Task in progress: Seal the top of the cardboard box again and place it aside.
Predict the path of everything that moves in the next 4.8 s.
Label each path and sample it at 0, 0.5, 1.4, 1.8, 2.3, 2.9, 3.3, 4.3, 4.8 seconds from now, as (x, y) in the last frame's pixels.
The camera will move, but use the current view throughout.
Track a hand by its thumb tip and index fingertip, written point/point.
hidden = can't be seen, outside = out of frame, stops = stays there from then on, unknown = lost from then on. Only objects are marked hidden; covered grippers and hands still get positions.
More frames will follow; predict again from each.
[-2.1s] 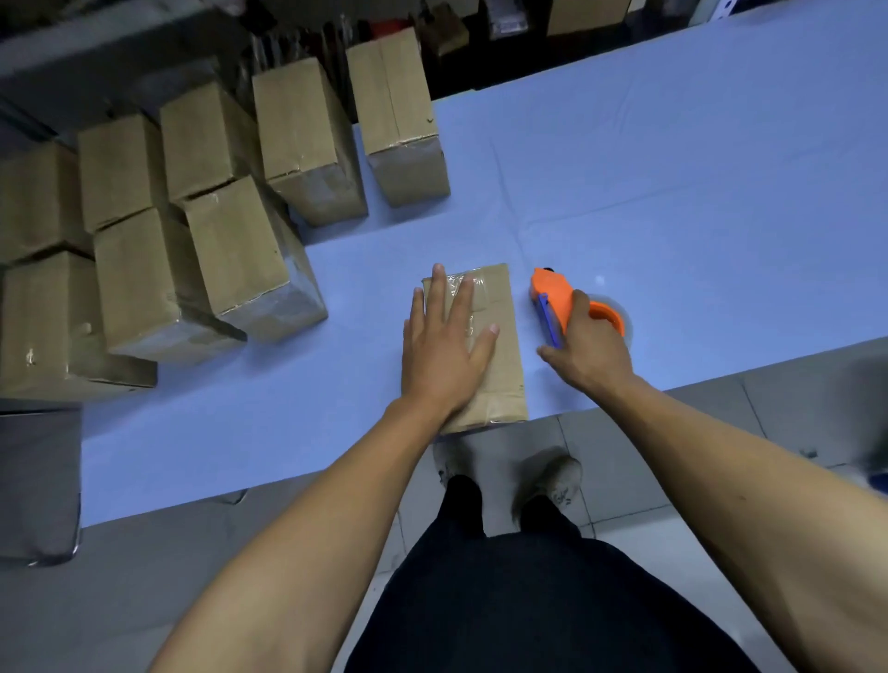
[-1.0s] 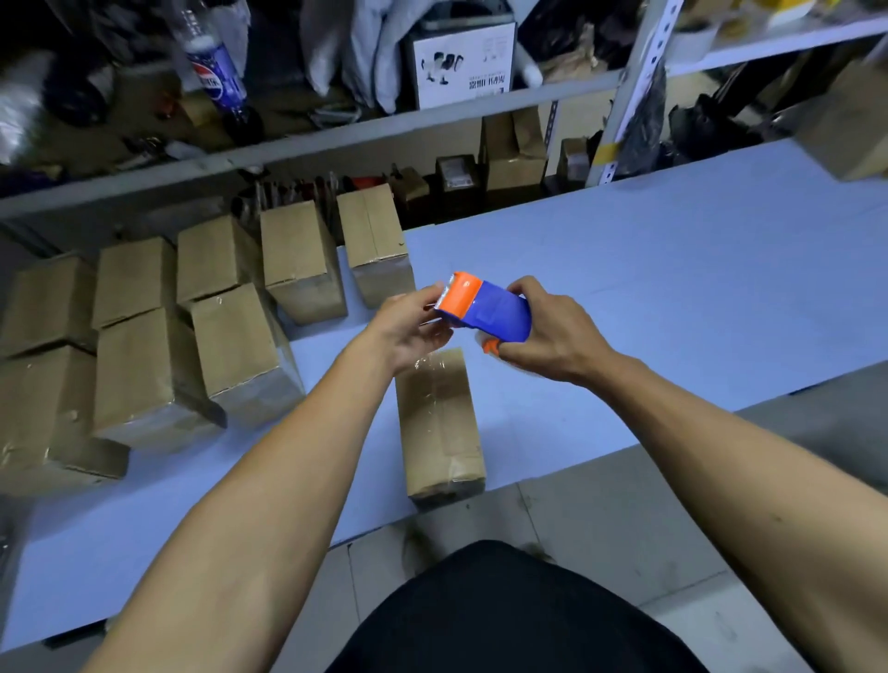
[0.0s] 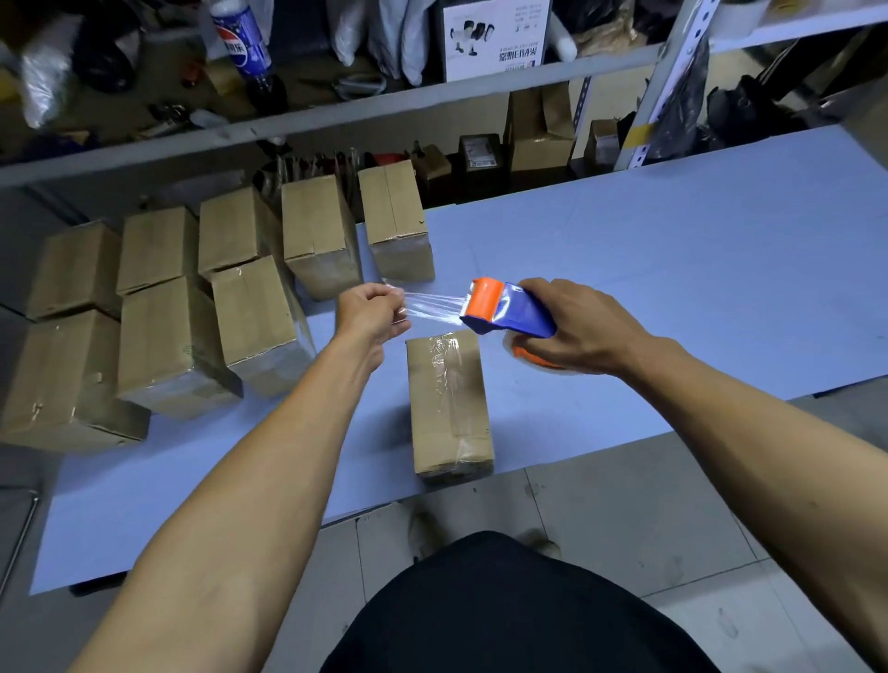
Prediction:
small brown cardboard box: (450, 404) (450, 404) (450, 404) (453, 401) (442, 400) (408, 392) (408, 391) (414, 395) (417, 396)
orange and blue tape dispenser: (511, 314) (505, 320) (511, 324) (515, 327) (507, 329) (521, 356) (522, 356) (496, 329) (484, 348)
left hand: (400, 297)/(399, 295) (390, 335)/(388, 333) (406, 335)/(407, 337) (416, 350)/(411, 358) (493, 385)/(458, 328) (451, 379)/(446, 332) (451, 378)/(448, 330) (449, 364)/(436, 329) (399, 343)/(383, 334)
right hand: (517, 335)/(523, 299) (519, 340)/(517, 304) (520, 348)/(525, 316) (521, 352)/(525, 316) (514, 354)/(520, 318) (519, 381)/(521, 334) (521, 378)/(521, 323) (503, 354)/(516, 308) (491, 366)/(491, 353)

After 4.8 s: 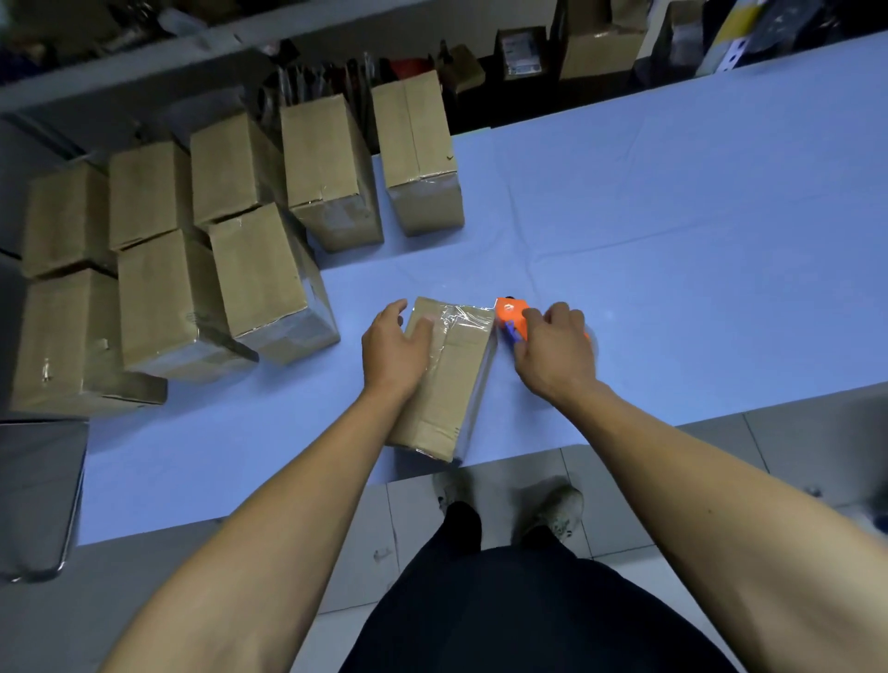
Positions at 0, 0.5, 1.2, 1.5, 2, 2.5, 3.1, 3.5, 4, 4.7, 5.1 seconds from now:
small brown cardboard box: (444, 379) (445, 338) (427, 317) (426, 320) (418, 296) (425, 298) (435, 349) (439, 385) (428, 338) (360, 275) (357, 272)
orange and blue tape dispenser: (524, 325) (558, 341) stops
left hand: (423, 315)/(406, 301) (411, 278)/(406, 270) (380, 272)/(386, 283) (380, 289)/(383, 304) (389, 328)/(374, 310) (394, 311)/(380, 293) (393, 300)/(411, 305) (410, 361)/(418, 350) (406, 332)/(394, 311) (329, 266)/(332, 255) (333, 261)/(323, 249)
right hand: (530, 341)/(531, 323) (487, 272)/(480, 257) (462, 267)/(464, 273) (461, 277)/(465, 284) (460, 310)/(461, 301) (446, 300)/(435, 284) (441, 302)/(443, 296) (445, 359)/(446, 335) (434, 320)/(448, 294) (363, 249)/(378, 234) (360, 248)/(379, 251)

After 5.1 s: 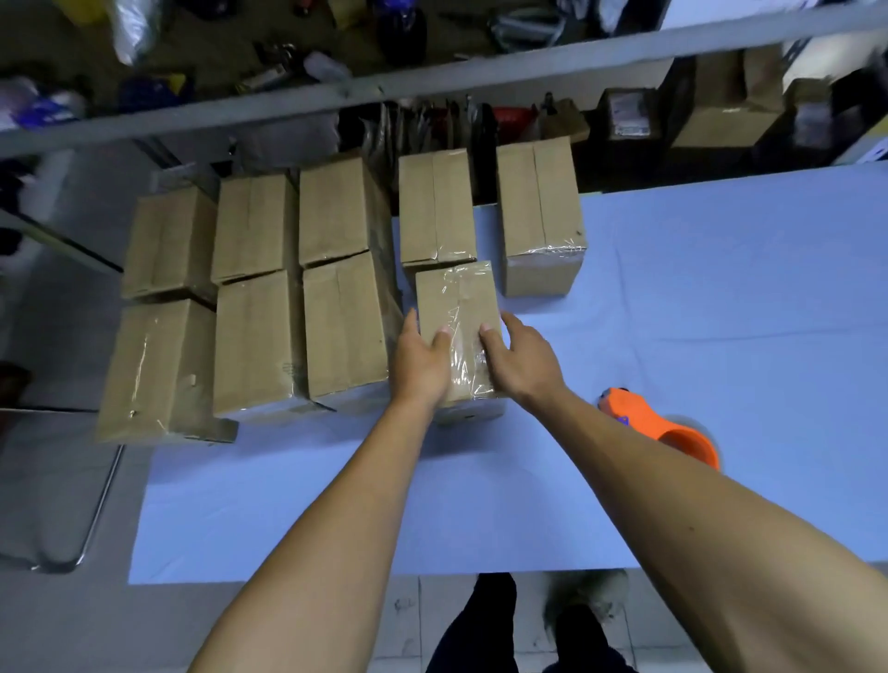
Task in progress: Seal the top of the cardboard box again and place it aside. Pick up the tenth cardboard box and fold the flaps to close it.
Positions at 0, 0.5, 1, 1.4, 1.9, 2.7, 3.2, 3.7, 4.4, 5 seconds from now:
left hand: (448, 329)/(433, 311) (677, 303)/(672, 235) outside outside outside outside outside outside outside outside
right hand: (482, 323)/(491, 319) (741, 348)/(781, 294) outside outside outside outside outside outside outside outside

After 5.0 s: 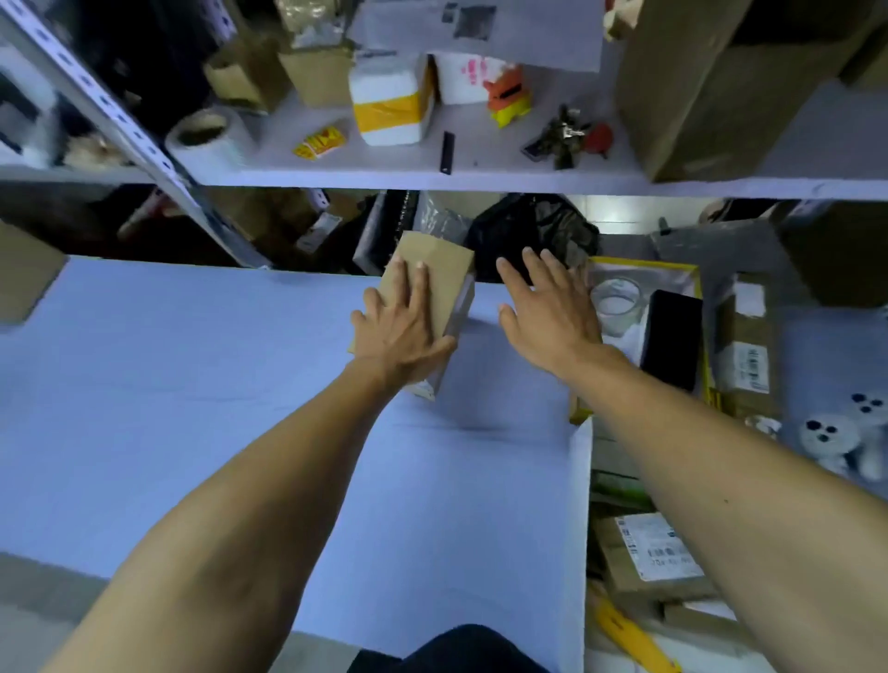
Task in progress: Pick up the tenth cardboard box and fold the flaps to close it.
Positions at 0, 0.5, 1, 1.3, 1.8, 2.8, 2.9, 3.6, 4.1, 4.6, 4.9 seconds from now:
small brown cardboard box: (430, 305) (108, 466) outside outside outside outside outside outside outside outside outside
left hand: (449, 335)/(415, 262) (133, 476)/(36, 420) outside outside outside outside outside outside outside outside outside
right hand: (503, 300)/(506, 253) (178, 427)/(157, 369) outside outside outside outside outside outside outside outside outside

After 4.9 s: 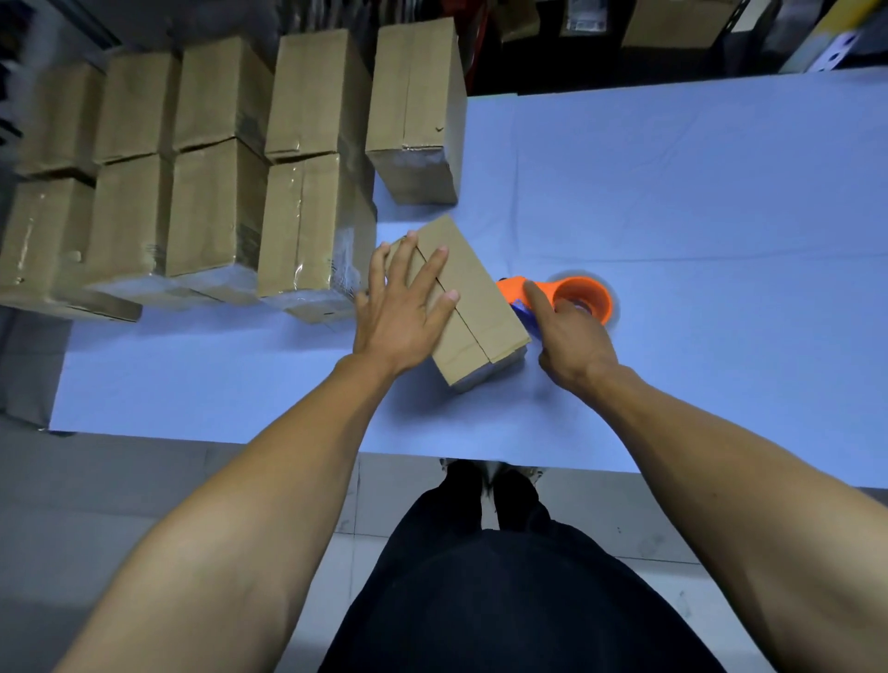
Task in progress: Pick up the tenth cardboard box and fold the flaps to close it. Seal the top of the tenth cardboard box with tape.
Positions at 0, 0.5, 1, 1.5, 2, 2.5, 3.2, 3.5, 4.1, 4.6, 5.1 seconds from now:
orange and blue tape dispenser: (558, 303) (534, 204) (435, 231) (428, 232) (435, 233) (472, 242) (476, 223) (478, 246) (488, 244) (482, 255) (486, 258)
small brown cardboard box: (457, 301) (462, 305) (447, 309) (440, 308) (440, 308) (440, 308) (440, 308) (440, 308) (440, 308) (440, 308) (462, 309)
left hand: (448, 289)/(437, 248) (445, 272)/(441, 246) (434, 259)/(433, 254) (376, 206)/(402, 231) (390, 244)/(399, 240) (388, 254)/(399, 258) (414, 259)/(400, 245) (404, 253)/(410, 249) (402, 235)/(414, 242) (414, 261)/(425, 273) (428, 269)/(433, 301)
right hand: (553, 342)/(532, 278) (550, 248)/(561, 185) (423, 247)/(434, 196) (421, 247)/(427, 195) (426, 248)/(434, 202) (462, 259)/(475, 217) (463, 233)/(475, 188) (466, 262)/(477, 222) (475, 258)/(493, 218) (470, 267)/(485, 227) (474, 271)/(486, 229)

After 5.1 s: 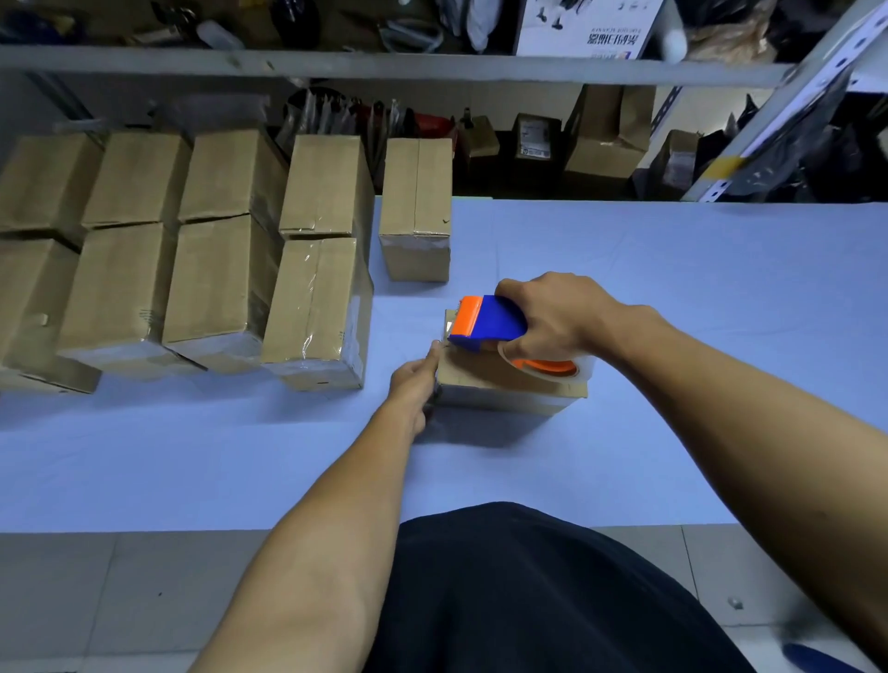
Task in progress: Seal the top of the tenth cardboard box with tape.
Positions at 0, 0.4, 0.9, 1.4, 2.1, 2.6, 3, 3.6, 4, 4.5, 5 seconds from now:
orange and blue tape dispenser: (508, 329) (509, 326) (511, 324) (554, 355) (521, 344) (564, 345) (576, 357) (594, 373) (605, 381) (576, 373) (592, 383)
small brown cardboard box: (509, 372) (516, 372) (510, 369) (525, 373) (503, 358) (503, 333) (512, 341) (521, 344) (531, 343) (529, 329) (531, 329)
left hand: (437, 339)/(441, 368) (466, 354)/(450, 326) (452, 323)/(444, 313) (436, 313)/(450, 309) (455, 272)/(438, 304) (437, 267)/(425, 305) (443, 270)/(433, 307) (443, 269)/(430, 307) (446, 270)/(433, 305) (539, 327)/(539, 302) (541, 330)/(537, 304)
right hand: (500, 340)/(506, 305) (500, 334)/(506, 299) (501, 332)/(524, 308) (544, 361)/(571, 345) (515, 349)/(536, 332) (563, 363)/(569, 332) (574, 374)/(579, 344) (591, 392)/(595, 357) (604, 405)/(615, 374) (580, 393)/(591, 362) (595, 411)/(605, 373)

